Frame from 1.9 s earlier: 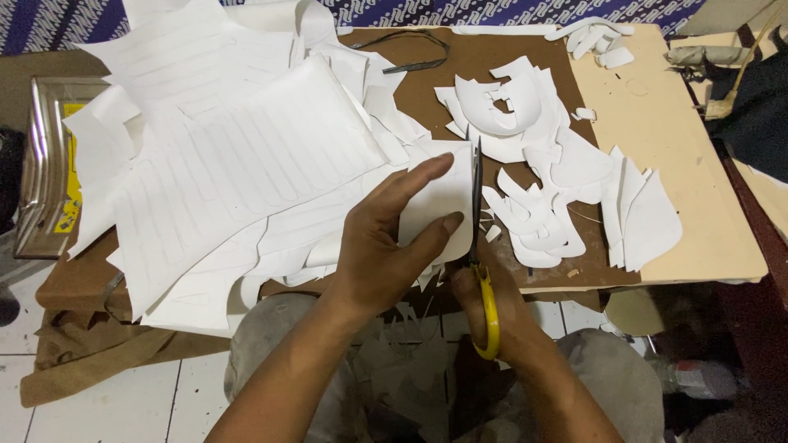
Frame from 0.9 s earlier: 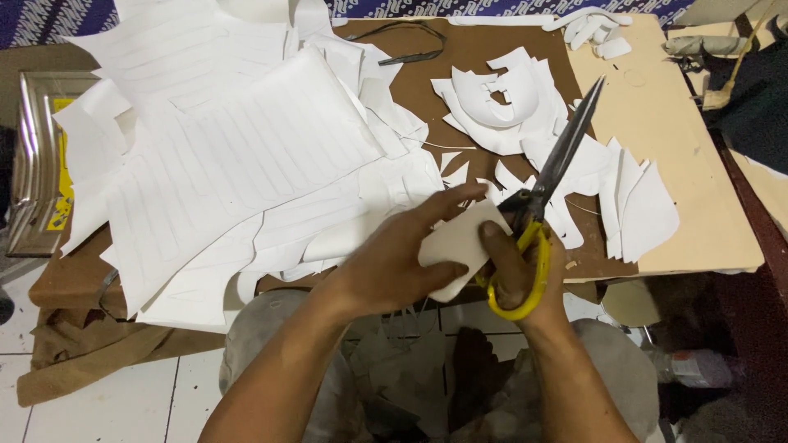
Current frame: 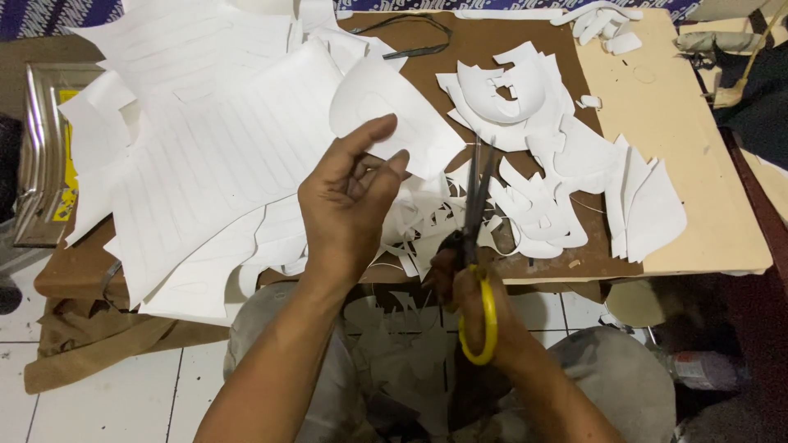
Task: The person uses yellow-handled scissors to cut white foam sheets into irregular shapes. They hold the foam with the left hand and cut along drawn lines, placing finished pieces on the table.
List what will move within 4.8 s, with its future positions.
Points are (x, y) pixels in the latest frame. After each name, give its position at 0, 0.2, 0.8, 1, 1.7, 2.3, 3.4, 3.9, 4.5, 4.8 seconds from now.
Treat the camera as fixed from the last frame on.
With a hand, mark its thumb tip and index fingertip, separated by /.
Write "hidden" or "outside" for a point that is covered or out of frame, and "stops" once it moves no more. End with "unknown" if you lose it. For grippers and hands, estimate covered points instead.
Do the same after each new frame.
yellow-handled scissors: (470, 246) (454, 249) (450, 247) (450, 245) (448, 255) (455, 253) (454, 273) (440, 280) stops
small rounded white foam piece: (394, 117) (394, 116) (407, 124) (406, 125) (410, 113) (428, 129) (415, 161) (402, 179) (410, 189) (404, 191)
left hand: (399, 163)/(388, 124) (409, 167)/(388, 124) (426, 177)/(399, 129) (426, 176)/(397, 129) (420, 184)/(390, 126) (430, 194)/(409, 132) (397, 202)/(393, 146) (385, 220)/(375, 148) (395, 226)/(389, 153) (380, 208)/(381, 157)
right hand: (443, 270)/(438, 287) (431, 271)/(417, 290) (435, 264)/(423, 268) (438, 264)/(431, 272) (433, 273)/(429, 279) (441, 273)/(432, 274) (441, 299)/(452, 324) (423, 313)/(433, 319) (432, 298)/(428, 296) (431, 305)/(442, 324)

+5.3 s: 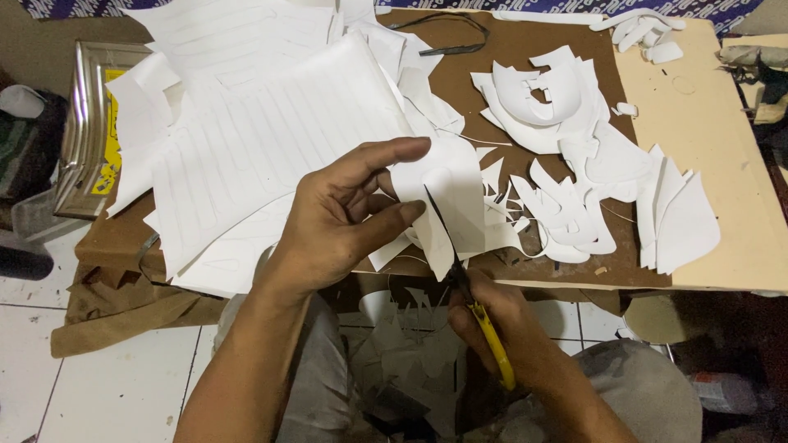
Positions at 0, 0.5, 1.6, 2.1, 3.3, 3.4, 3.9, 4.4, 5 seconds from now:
small rounded white foam piece: (443, 199) (440, 204) (452, 221) (462, 225) (472, 217) (469, 211) (476, 202) (462, 196) (466, 212)
left hand: (418, 212)/(423, 148) (417, 215)/(427, 152) (422, 224)/(437, 180) (422, 231)/(445, 182) (433, 240)/(447, 186) (433, 231)/(444, 183) (430, 225)/(446, 180) (427, 240)/(447, 181) (425, 247)/(452, 185)
right hand: (452, 309)/(457, 315) (455, 306)/(464, 319) (465, 302)/(474, 321) (469, 312)/(452, 310) (469, 305)/(469, 319) (472, 305)/(472, 323) (467, 304)/(447, 308) (480, 312)/(466, 326) (459, 307)/(456, 311)

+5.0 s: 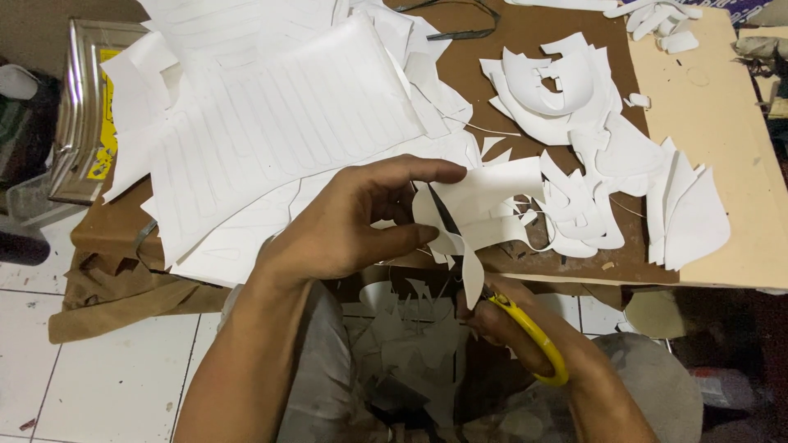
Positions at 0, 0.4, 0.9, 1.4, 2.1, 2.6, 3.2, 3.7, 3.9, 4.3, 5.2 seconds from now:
yellow-handled scissors: (480, 281) (482, 286) (479, 275) (476, 270) (477, 281) (479, 280) (482, 274) (479, 260) (484, 260) (487, 260) (477, 269)
small rounded white foam piece: (474, 203) (471, 209) (471, 192) (457, 184) (461, 197) (462, 201) (454, 190) (457, 174) (462, 171) (464, 167) (456, 179)
left hand: (431, 240)/(461, 175) (428, 239)/(460, 180) (439, 234)/(458, 169) (434, 228)/(456, 157) (429, 237)/(463, 166) (431, 236)/(466, 173) (436, 223)/(453, 155) (446, 206)/(450, 137) (456, 205)/(447, 134) (457, 208)/(447, 139) (435, 204)/(449, 143)
right hand: (462, 300)/(459, 304) (467, 302)/(456, 310) (470, 299)/(480, 318) (491, 304)/(493, 336) (469, 307)/(432, 279) (468, 302)/(465, 305) (473, 301)/(487, 321) (471, 291)/(474, 298) (472, 290)/(472, 304) (474, 288)/(470, 300) (464, 292)/(471, 310)

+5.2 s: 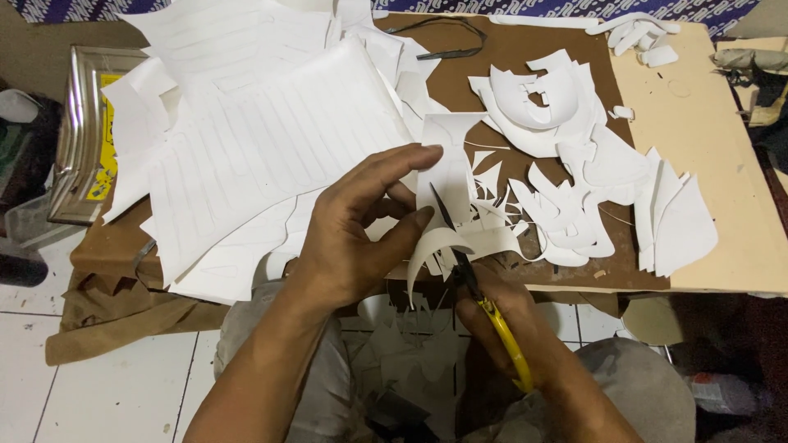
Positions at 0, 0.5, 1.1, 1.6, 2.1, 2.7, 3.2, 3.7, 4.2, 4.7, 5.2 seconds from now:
yellow-handled scissors: (469, 277) (477, 270) (472, 272) (491, 270) (485, 271) (496, 263) (497, 264) (497, 268) (523, 240) (550, 201) (571, 179)
small rounded white foam piece: (445, 191) (447, 183) (443, 189) (468, 220) (460, 224) (478, 236) (464, 246) (450, 251) (431, 215) (479, 208) (486, 153)
left hand: (426, 215)/(437, 157) (446, 214)/(429, 149) (431, 200)/(412, 147) (463, 225)/(460, 174) (450, 220)/(449, 175) (468, 237)/(472, 198) (453, 237)/(465, 201) (431, 236)/(457, 205) (418, 212)/(426, 189) (463, 213)/(468, 189) (456, 194)/(457, 153)
right hand: (457, 299)/(465, 317) (467, 296)/(464, 309) (455, 298)/(456, 304) (470, 286)/(462, 288) (462, 287)/(447, 264) (479, 282)/(472, 263) (479, 285)/(474, 279) (486, 295)/(474, 283) (509, 261)/(513, 283) (503, 226)/(489, 237) (515, 198)/(520, 214)

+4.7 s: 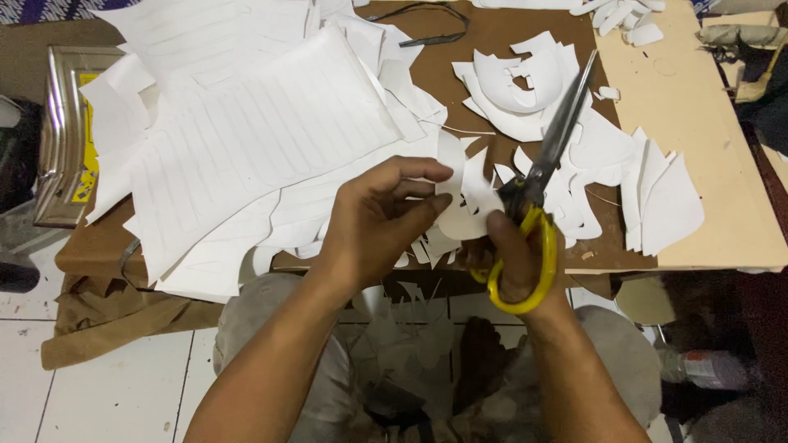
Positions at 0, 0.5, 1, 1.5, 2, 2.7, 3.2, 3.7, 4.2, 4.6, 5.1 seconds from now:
yellow-handled scissors: (533, 187) (552, 164) (547, 159) (603, 160) (753, 215) (696, 205) (683, 214) (678, 212) (659, 200) (620, 190) (614, 190)
small rounded white foam piece: (465, 197) (475, 142) (482, 133) (444, 127) (519, 139) (551, 189) stops
bunch of white foam scraps: (437, 236) (437, 236) (437, 236) (437, 236) (437, 236) (462, 212) (454, 204) (447, 209) (450, 228) (453, 238) (437, 282)
left hand: (444, 203)/(448, 178) (438, 183)/(438, 142) (452, 181)/(441, 132) (425, 169)/(425, 133) (505, 190)/(496, 150) (449, 255)/(454, 221) (443, 182)/(439, 202) (478, 267)/(482, 213) (434, 276)/(468, 251) (429, 289)/(461, 274) (419, 329)/(426, 301)
right hand: (487, 215)/(474, 226) (497, 186)/(504, 202) (491, 180)/(494, 192) (552, 160)/(545, 181) (706, 207)/(695, 224) (635, 211)/(632, 221) (634, 229)/(631, 225) (629, 219)/(620, 233) (598, 207)/(595, 220) (579, 199)/(579, 204) (574, 199)/(573, 205)

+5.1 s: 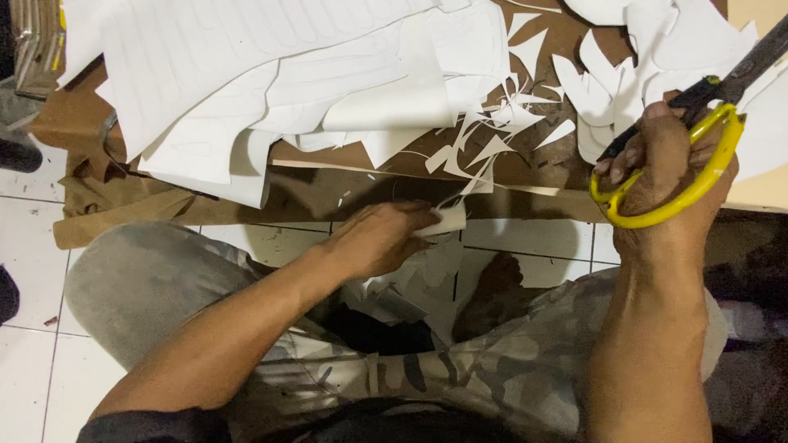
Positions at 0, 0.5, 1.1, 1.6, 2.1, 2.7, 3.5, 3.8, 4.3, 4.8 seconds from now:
yellow-handled scissors: (717, 95) (710, 72) (735, 70) (673, 68) (633, 50) (647, 56) (644, 65) (648, 38) (663, 44) (647, 84)
bunch of white foam scraps: (453, 203) (427, 212) (410, 236) (410, 236) (410, 236) (410, 236) (410, 236) (410, 236) (410, 236) hidden
large white foam sheet with drawn lines: (234, 31) (234, 31) (234, 31) (234, 31) outside (259, 7) (226, 27) outside outside outside
long irregular white foam sheet: hidden hidden hidden outside outside outside outside outside outside (558, 74)
left hand: (428, 249)/(439, 221) (427, 258)/(425, 247) (516, 156)/(523, 105) (450, 180)/(440, 179) (318, 68)/(292, 21) outside outside outside outside (517, 179)/(536, 184)
right hand: (654, 105)/(649, 116) (646, 78)/(656, 109) (660, 83)/(668, 103) (610, 82)/(621, 111) (564, 92)/(567, 107) (587, 81)/(584, 100) (590, 86)/(589, 101) (590, 63)/(597, 99) (604, 75)/(601, 98) (645, 95)/(595, 114)

